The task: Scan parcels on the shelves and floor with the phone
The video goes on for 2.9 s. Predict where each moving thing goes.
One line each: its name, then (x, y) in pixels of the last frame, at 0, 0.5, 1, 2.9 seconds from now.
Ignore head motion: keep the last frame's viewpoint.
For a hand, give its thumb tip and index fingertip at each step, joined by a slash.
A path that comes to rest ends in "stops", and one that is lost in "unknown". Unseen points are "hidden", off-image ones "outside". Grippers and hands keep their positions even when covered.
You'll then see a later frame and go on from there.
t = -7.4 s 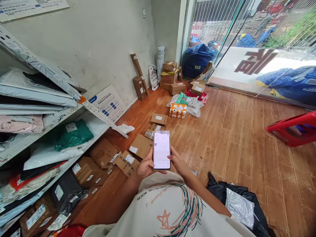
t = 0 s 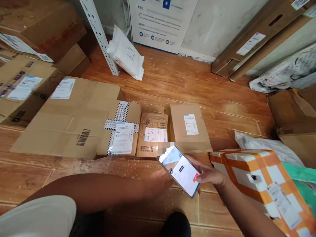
smartphone with lit screen: (180, 170) (172, 158) (174, 157) (187, 160)
right hand: (198, 182)/(177, 159) (186, 168)/(165, 149) (187, 171)/(170, 150) (188, 174)/(191, 153)

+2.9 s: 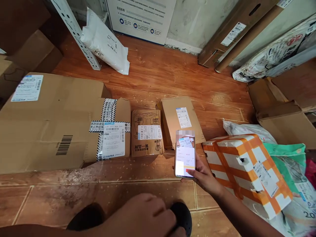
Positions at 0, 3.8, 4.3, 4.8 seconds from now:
smartphone with lit screen: (185, 155) (67, 201) (68, 204) (75, 190)
left hand: outside/(180, 233) outside outside outside
right hand: (187, 169)/(188, 147) outside/(86, 175) outside/(93, 175) (64, 218)/(95, 166)

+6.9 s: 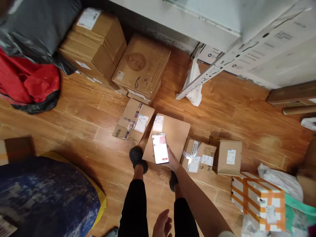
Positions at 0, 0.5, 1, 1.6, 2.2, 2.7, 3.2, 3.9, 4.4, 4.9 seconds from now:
smartphone with lit screen: (160, 149) (155, 137) (155, 137) (154, 140) (144, 149) (137, 148) (128, 145) (127, 134) stops
left hand: (170, 210)/(171, 210) (165, 202)/(168, 205) (166, 202)/(169, 206) (165, 201)/(170, 205) (165, 201)/(169, 206) (164, 202)/(168, 204) (158, 200)/(162, 202) (136, 152)/(139, 153) (136, 150)/(138, 152) (150, 180)/(153, 180)
right hand: (169, 147)/(162, 144) (162, 137)/(157, 134) (162, 136)/(156, 134) (155, 152)/(156, 137) (146, 161)/(145, 144) (138, 159)/(139, 144) (132, 144)/(131, 142) (132, 133)/(128, 132) (131, 134)/(129, 131) (122, 145)/(129, 133)

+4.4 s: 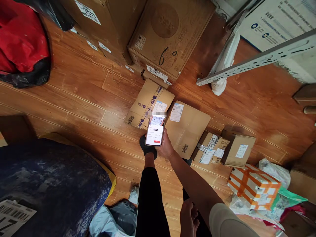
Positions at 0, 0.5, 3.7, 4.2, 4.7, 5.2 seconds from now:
left hand: (156, 143)/(158, 144) (178, 178)/(179, 178) unknown
right hand: (165, 129)/(157, 124) (157, 145)/(160, 127) unknown

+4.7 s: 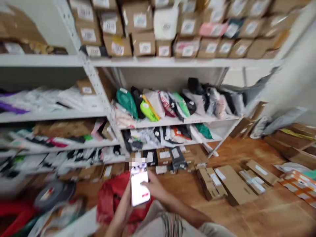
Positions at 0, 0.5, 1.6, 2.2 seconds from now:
smartphone with lit screen: (140, 184) (133, 186) (121, 188) (120, 188)
right hand: (138, 185)/(139, 176) (132, 184)/(133, 178) (127, 193)/(122, 183) (122, 202)/(121, 179)

